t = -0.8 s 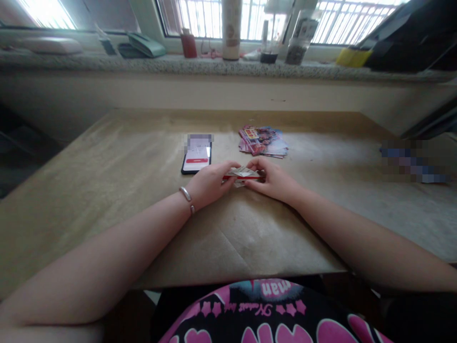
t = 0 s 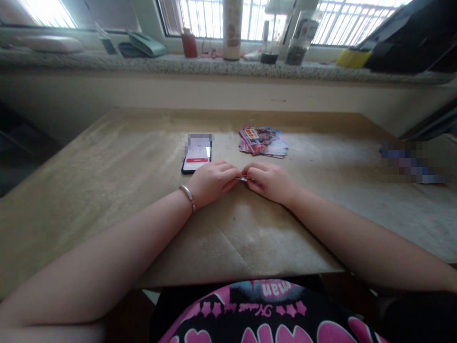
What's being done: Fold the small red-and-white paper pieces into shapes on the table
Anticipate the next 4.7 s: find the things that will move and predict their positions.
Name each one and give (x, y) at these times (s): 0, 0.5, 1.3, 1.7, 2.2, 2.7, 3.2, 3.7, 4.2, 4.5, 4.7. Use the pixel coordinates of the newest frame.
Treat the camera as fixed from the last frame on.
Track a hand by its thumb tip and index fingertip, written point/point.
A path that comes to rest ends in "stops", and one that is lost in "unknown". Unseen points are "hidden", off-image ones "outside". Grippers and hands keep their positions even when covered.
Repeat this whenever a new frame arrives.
left hand: (237, 180)/(239, 178) (236, 183)/(237, 184) (235, 182)/(236, 183) (232, 182)/(235, 185) (232, 182)/(234, 183) (234, 182)/(233, 184) (231, 186)/(233, 185) (234, 187)/(239, 183) stops

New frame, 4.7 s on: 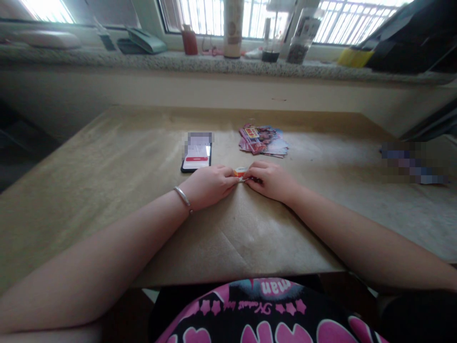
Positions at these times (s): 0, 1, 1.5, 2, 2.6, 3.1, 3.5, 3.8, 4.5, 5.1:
left hand: (237, 185)/(237, 183) (235, 185)/(238, 183) (236, 186)/(239, 182) (235, 187)/(237, 183) (236, 187)/(238, 184) (234, 186)/(236, 184) (232, 186)/(228, 187) (226, 187)/(230, 187) (229, 185)/(229, 183) (229, 188)/(226, 187)
right hand: (247, 181)/(244, 181) (247, 179)/(246, 181) (249, 181)/(243, 182) (251, 182)/(246, 183) (255, 182)/(248, 184) (258, 182)/(253, 184) stops

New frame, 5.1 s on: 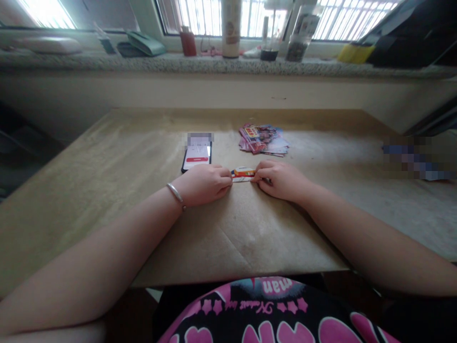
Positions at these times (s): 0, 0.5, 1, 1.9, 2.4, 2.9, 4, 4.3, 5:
left hand: (230, 187)/(227, 187) (234, 188)/(241, 182) (232, 183)/(240, 183) (232, 182)/(241, 180) (242, 187)/(241, 182) (239, 187)/(242, 179) (236, 183)/(234, 186) (234, 184)/(233, 185) (235, 186)/(241, 181)
right hand: (259, 181)/(254, 184) (259, 182)/(253, 184) (256, 179)/(251, 181) (259, 176)/(243, 175) (252, 182)/(245, 182) (251, 185)/(244, 182) (245, 186)/(246, 183) (246, 181)/(246, 184) (247, 176)/(248, 177)

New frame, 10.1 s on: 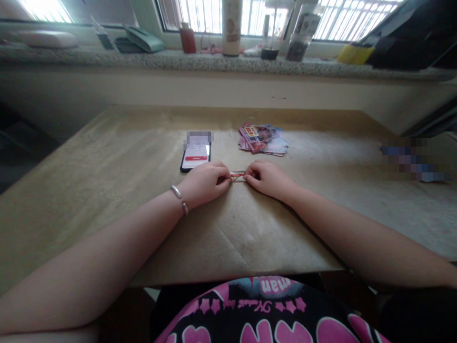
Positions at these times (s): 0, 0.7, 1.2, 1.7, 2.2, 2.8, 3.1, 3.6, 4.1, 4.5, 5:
left hand: (230, 180)/(230, 184) (231, 186)/(231, 186) (234, 186)/(240, 183) (230, 184)/(234, 186) (232, 185)/(240, 180) (234, 187)/(241, 183) (233, 188)/(241, 184) (229, 186)/(239, 183) (226, 186)/(231, 187) (226, 184)/(230, 186) (231, 183)/(236, 181)
right hand: (246, 177)/(249, 179) (246, 177)/(249, 179) (246, 177)/(250, 179) (247, 177)/(249, 179) (246, 178)/(249, 179) (252, 181)/(247, 182) (257, 181)/(252, 182) (262, 180)/(255, 183) (262, 182)/(254, 184) (257, 183)/(256, 184) (248, 181)/(245, 179)

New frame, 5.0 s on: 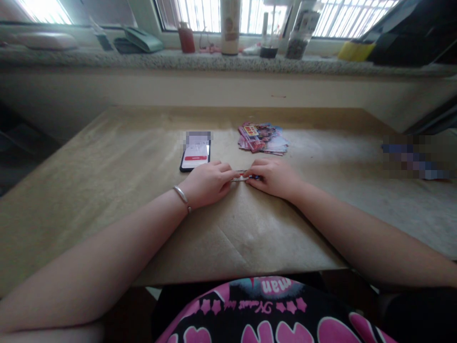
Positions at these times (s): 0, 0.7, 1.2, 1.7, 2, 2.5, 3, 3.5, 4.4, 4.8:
right hand: (248, 181)/(245, 178) (247, 177)/(245, 178) (248, 172)/(244, 173) (245, 170)/(241, 171) (244, 173)/(242, 172) (245, 173)/(245, 171) (244, 176)/(245, 174) stops

